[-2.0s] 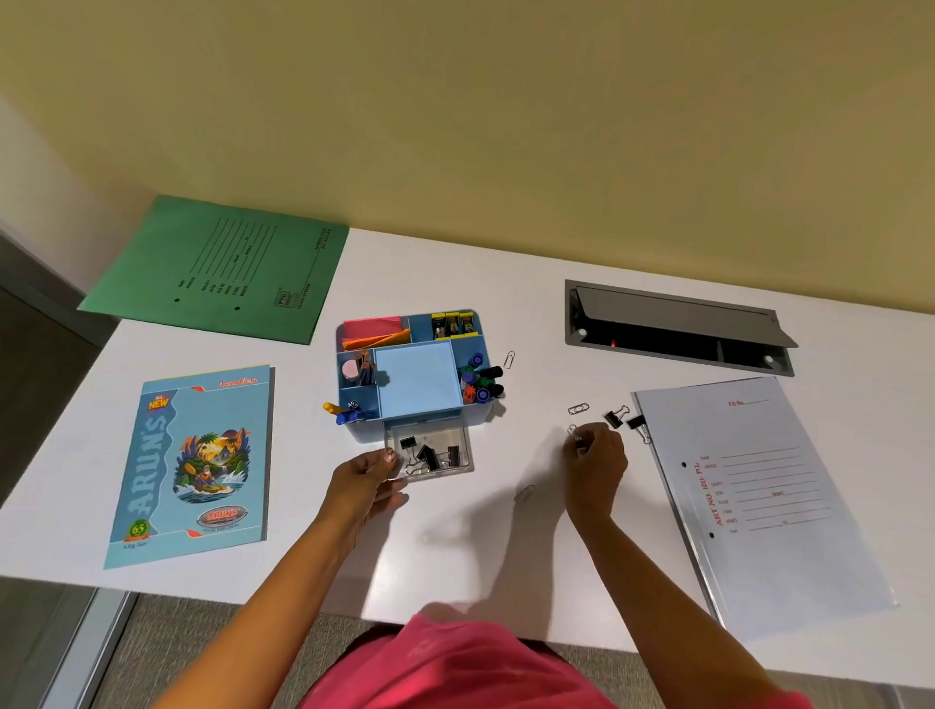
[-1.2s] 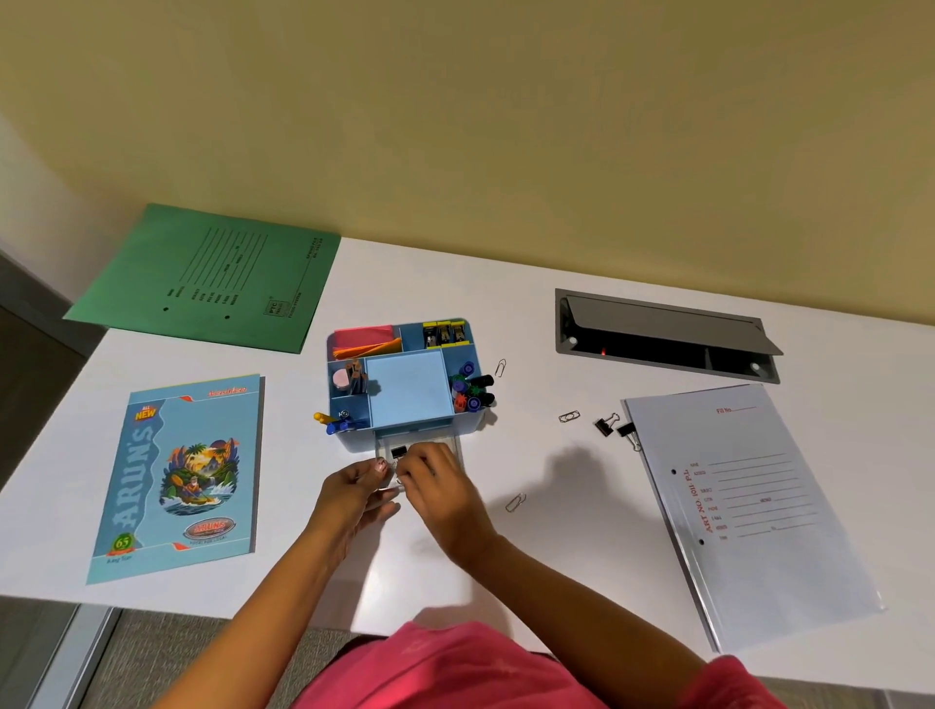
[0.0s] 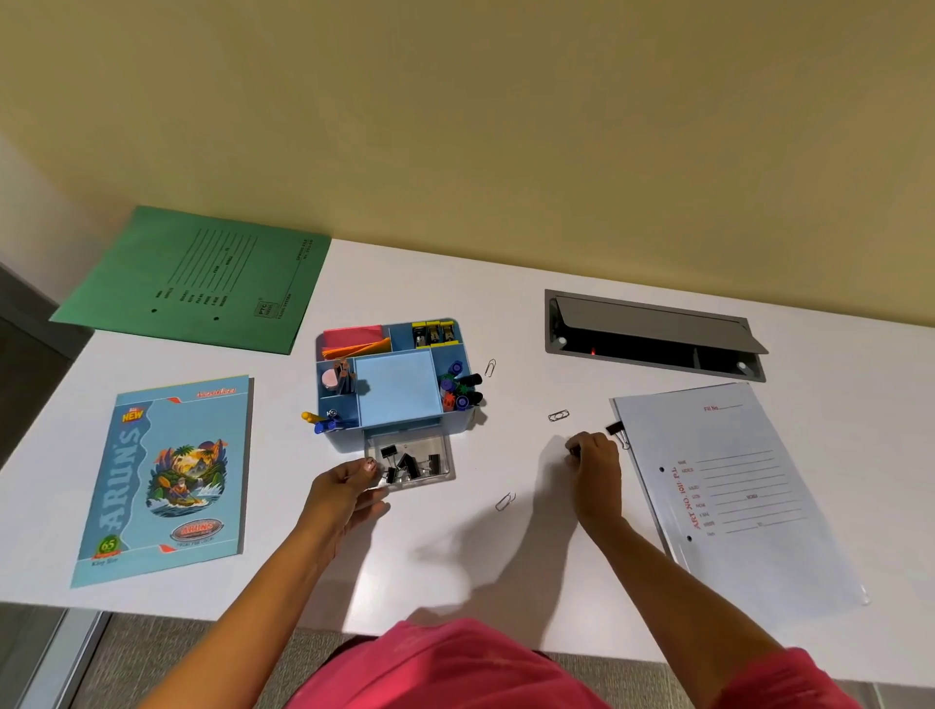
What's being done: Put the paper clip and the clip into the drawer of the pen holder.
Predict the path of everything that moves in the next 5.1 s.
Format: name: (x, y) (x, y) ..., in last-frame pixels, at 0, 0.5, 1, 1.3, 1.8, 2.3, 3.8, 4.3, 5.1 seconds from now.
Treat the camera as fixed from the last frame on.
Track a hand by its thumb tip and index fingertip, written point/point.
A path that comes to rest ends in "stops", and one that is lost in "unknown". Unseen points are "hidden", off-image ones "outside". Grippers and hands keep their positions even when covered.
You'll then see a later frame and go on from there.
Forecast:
clear drawer of binder clips: (411, 460) (404, 460) (411, 461) (412, 459) (412, 459) (414, 459) (412, 462) (407, 458) (407, 439)
black binder clip: (617, 430) (617, 430) (617, 430) (617, 430) (604, 438) (572, 446) hidden hidden hidden
left hand: (374, 466)/(380, 470) (377, 467)/(384, 473) (377, 466)/(382, 472) (375, 468)/(381, 472) (376, 469)/(382, 473) (377, 469)/(383, 472) (375, 498)/(388, 507) (376, 495)/(392, 497) (386, 452)/(390, 461)
right hand: (582, 470)/(571, 457) (438, 450)/(432, 445) (449, 447)/(432, 443) (583, 444)/(579, 405) (600, 449)/(607, 423) (570, 462)/(566, 447) (478, 495)/(454, 488) (460, 480)/(450, 475) (436, 446)/(446, 440)

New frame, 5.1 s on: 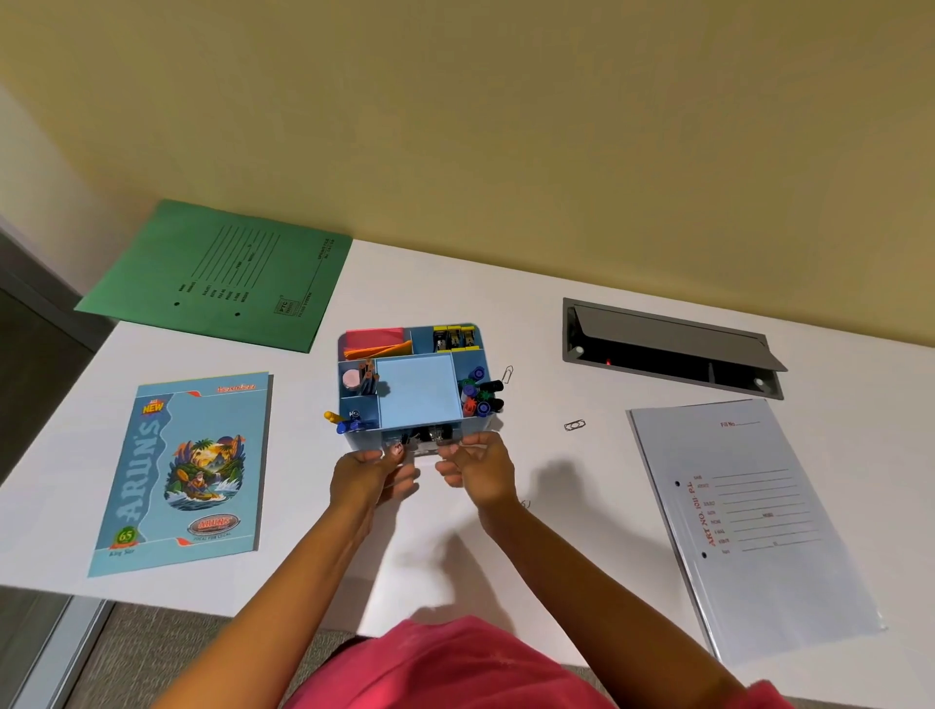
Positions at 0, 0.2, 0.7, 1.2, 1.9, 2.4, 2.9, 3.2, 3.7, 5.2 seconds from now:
clear drawer for paper clips: hidden hidden (419, 441) (421, 453) (424, 457) (423, 457) (413, 456) (409, 463) (425, 460) (424, 457)
metal paper clip: (520, 507) (520, 507) (520, 507) (520, 507) (516, 511) (513, 499) (428, 445) (416, 463) stops
metal paper clip: (574, 425) (574, 425) (574, 425) (574, 425) (574, 425) (574, 425) (574, 425) (574, 425) hidden (477, 444)
left hand: (403, 452)/(407, 461) (396, 453)/(398, 441) (382, 460)/(388, 455) (390, 465)/(392, 468) (383, 483)/(387, 483) (388, 485)/(389, 484) (393, 463)/(395, 475) (392, 479)/(395, 491) (394, 479)/(393, 486) (393, 477)/(394, 483)
right hand: (452, 448)/(462, 442) (446, 446)/(449, 436) (455, 462)/(430, 436) (451, 496)/(424, 462) (525, 515)/(524, 520) (529, 513)/(517, 507) (441, 453)/(434, 439) (434, 478)/(419, 451) (581, 446)/(577, 413) (495, 445)/(489, 447)

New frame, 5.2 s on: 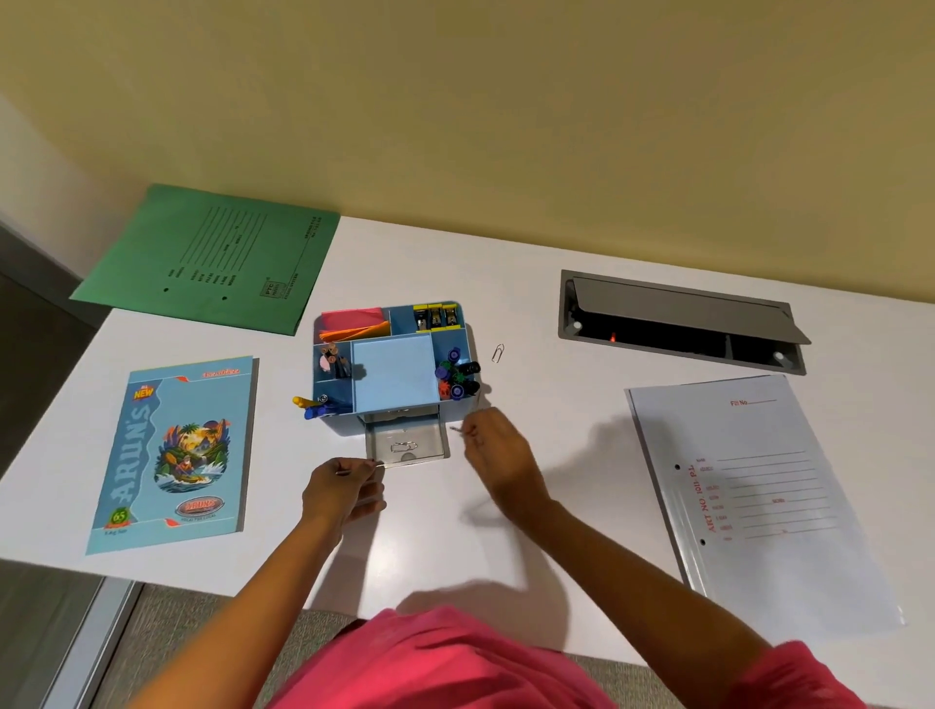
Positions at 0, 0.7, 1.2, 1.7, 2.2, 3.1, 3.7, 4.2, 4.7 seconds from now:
metal paper clip: (457, 430) (412, 437) (412, 437) (412, 437) (412, 437) hidden hidden hidden hidden
metal paper clip: (498, 352) (498, 352) (498, 352) (498, 352) (498, 352) (498, 352) (497, 408) (496, 454) (426, 437)
metal paper clip: hidden (481, 406) (482, 404) (517, 446) (526, 451) (392, 458) hidden hidden hidden
right hand: (476, 431)/(469, 433) (505, 413)/(489, 401) (486, 411)/(483, 402) (530, 444)/(520, 449) (546, 474)/(534, 459) (489, 440)/(467, 435) (507, 383)/(501, 362) (501, 452)/(510, 446) (443, 436)/(431, 437)

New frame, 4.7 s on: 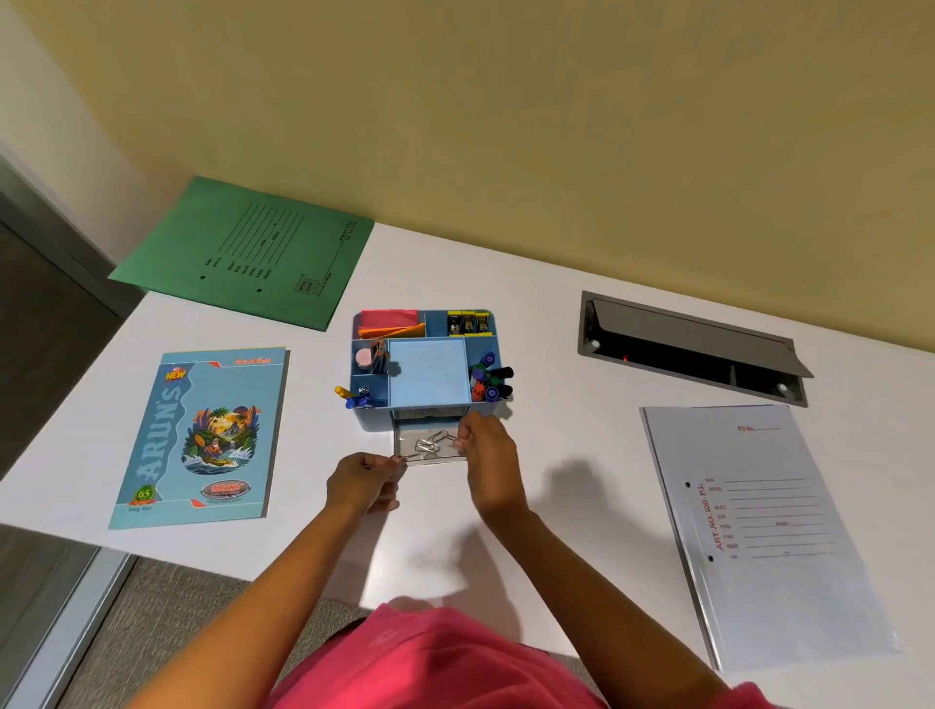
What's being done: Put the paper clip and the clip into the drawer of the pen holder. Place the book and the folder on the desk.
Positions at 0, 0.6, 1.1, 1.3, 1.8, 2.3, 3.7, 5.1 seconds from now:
blue pen holder: (427, 370) (427, 370) (427, 370) (427, 370) (427, 372) (430, 371) (414, 241) (409, 236)
clear drawer for paper clips: (428, 443) (432, 438) (404, 278) stops
left hand: (399, 456)/(395, 469) (388, 452)/(399, 462) (365, 436)/(371, 436) (331, 386)/(346, 394) (361, 370)/(360, 382) (358, 370)/(356, 388) (358, 228)/(358, 240) (237, 414)/(212, 411)
right hand: (470, 437)/(459, 436) (503, 429)/(507, 423) (518, 401)/(513, 395) (529, 364)/(520, 360) (488, 360)/(501, 370) (492, 363)/(505, 371) (472, 246)/(479, 250) (392, 411)/(390, 413)

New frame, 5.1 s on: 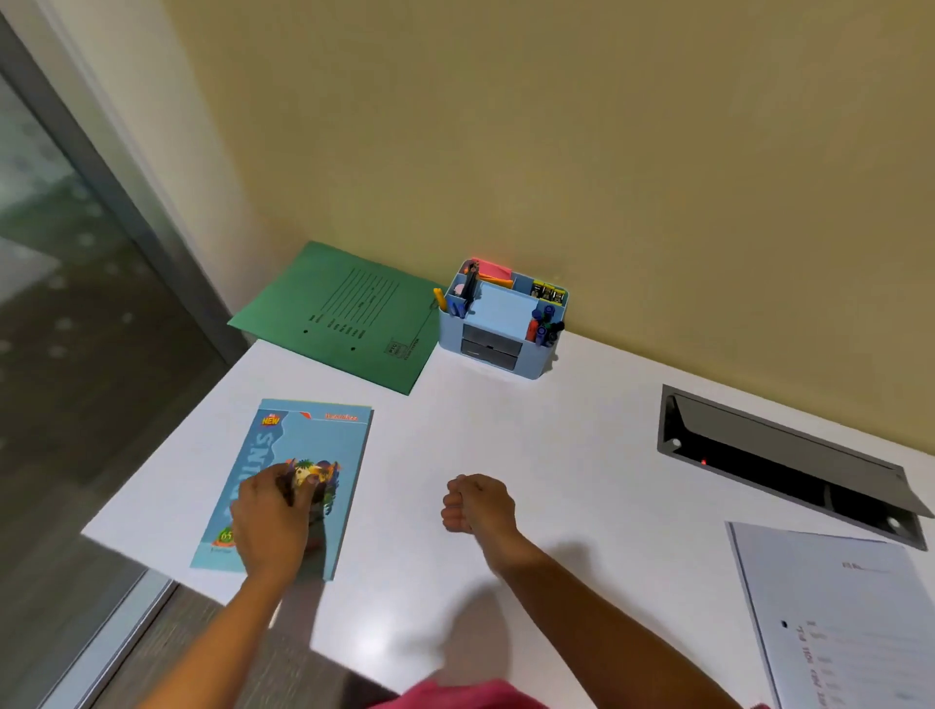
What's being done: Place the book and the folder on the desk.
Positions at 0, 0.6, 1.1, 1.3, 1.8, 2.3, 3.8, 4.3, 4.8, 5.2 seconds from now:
blue illustrated notebook: (292, 475) (287, 501) (334, 457) (399, 433) (549, 439) (579, 420) (582, 391) stops
left hand: (310, 479)/(286, 473) (274, 568)/(210, 569) (259, 539)/(262, 526) (314, 505)/(319, 492) (476, 483)/(479, 472) (543, 451)/(530, 444) (529, 443)/(532, 404) (498, 489)/(500, 453) (498, 552)/(495, 513) (549, 585)/(551, 550)
right hand: (460, 493)/(460, 497) (359, 544)/(352, 550) (386, 510)/(390, 503) (440, 499)/(439, 492) (586, 505)/(586, 501) (627, 464)/(626, 454) (596, 459)/(604, 430) (606, 527)/(617, 487) (604, 591)/(607, 552) (705, 655)/(711, 621)

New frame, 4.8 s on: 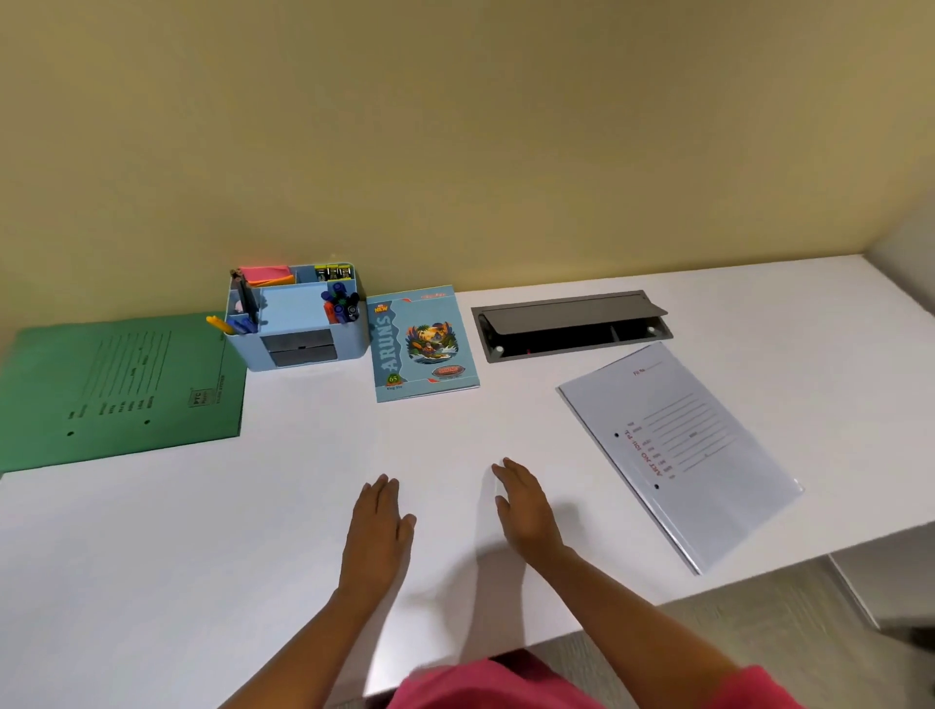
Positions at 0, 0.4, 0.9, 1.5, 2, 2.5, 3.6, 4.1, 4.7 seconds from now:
white folder with red print: (678, 443) (678, 443) (678, 443) (677, 454) (690, 392) (745, 330) (727, 348) (731, 340) (731, 340)
left hand: (405, 516)/(390, 486) (457, 517)/(449, 488) (578, 489)/(584, 471) (640, 461)/(626, 454) (673, 398)/(663, 383) (732, 326)/(717, 311) (698, 383)/(693, 357) (625, 372)/(622, 359) (304, 457)/(298, 445)
right hand: (505, 496)/(495, 465) (588, 498)/(584, 471) (705, 457)/(728, 432) (719, 456)/(750, 437) (759, 415)/(796, 411) (808, 393)/(821, 387) (796, 386)/(823, 393) (688, 355)/(700, 338) (375, 417)/(366, 399)

